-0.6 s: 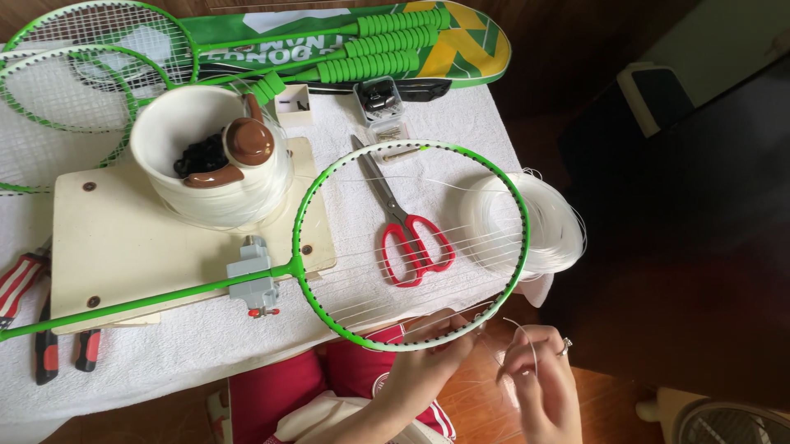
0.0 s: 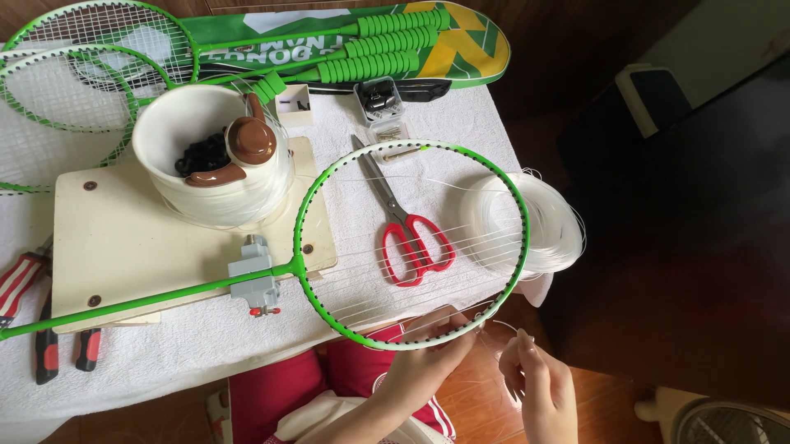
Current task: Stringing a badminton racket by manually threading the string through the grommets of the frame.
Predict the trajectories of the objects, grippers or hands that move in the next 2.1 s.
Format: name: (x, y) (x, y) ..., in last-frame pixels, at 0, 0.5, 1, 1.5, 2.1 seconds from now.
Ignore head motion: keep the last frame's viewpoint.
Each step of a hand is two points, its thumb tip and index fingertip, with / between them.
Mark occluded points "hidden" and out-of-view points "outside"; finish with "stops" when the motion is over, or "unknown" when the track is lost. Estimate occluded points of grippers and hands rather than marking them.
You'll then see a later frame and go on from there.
white racket string: (511, 327) (507, 322) (492, 322) (489, 318) (487, 311)
left hand: (472, 334)/(470, 340) (473, 335)/(472, 340) (479, 333)/(473, 342) (466, 331)/(486, 304) (451, 352)/(457, 347)
right hand: (532, 340)/(517, 377) (523, 333)/(510, 375) (496, 335)/(496, 356) (493, 324)/(498, 353) (509, 335)/(502, 312)

